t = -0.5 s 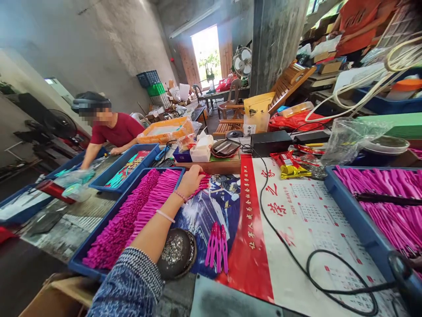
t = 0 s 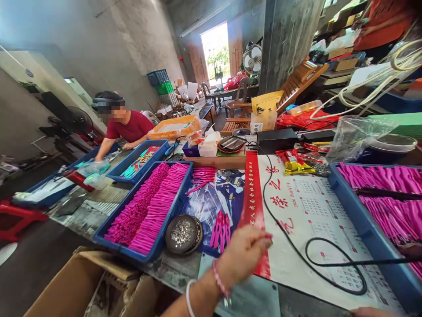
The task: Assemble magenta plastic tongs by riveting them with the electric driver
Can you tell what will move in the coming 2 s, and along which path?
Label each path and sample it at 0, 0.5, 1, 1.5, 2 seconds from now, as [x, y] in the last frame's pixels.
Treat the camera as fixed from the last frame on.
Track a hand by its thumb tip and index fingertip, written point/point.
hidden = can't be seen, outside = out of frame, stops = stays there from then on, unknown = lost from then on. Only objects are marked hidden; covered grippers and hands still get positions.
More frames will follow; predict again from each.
blue and black electric driver: hidden hidden [311, 228] [312, 234] [312, 240]
magenta plastic tongs: [266, 237] [273, 311] [243, 296] [250, 273] [249, 280]
left hand: [270, 238]/[276, 244] [275, 303]/[273, 308] [248, 262]/[250, 278] [251, 243]/[263, 254] [251, 251]/[257, 264]

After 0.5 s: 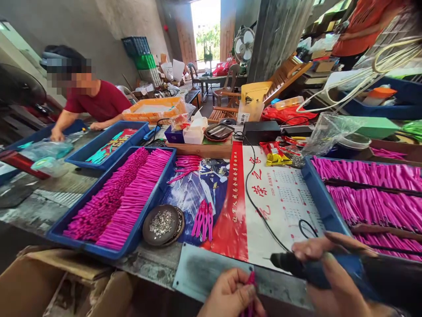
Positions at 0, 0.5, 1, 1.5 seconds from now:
blue and black electric driver: hidden [293, 217] [294, 223] [295, 230]
magenta plastic tongs: [249, 293] [222, 283] [230, 261] [229, 267]
left hand: [253, 287]/[249, 289] [229, 250]/[230, 264] [233, 232]/[242, 241] [233, 239]/[236, 250]

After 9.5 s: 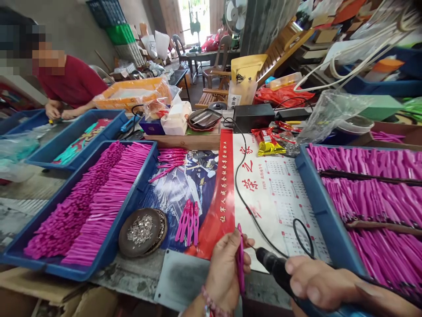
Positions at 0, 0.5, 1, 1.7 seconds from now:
blue and black electric driver: [316, 301] outside [360, 314] [287, 237]
magenta plastic tongs: [241, 260] [231, 230] [225, 251] [220, 260]
left hand: [238, 226]/[242, 237] [243, 230]/[237, 235] [234, 227]/[234, 237] [226, 233]/[236, 238]
right hand: [333, 302]/[318, 306] [341, 293]/[327, 308] [301, 269]/[311, 254] [265, 240]/[271, 240]

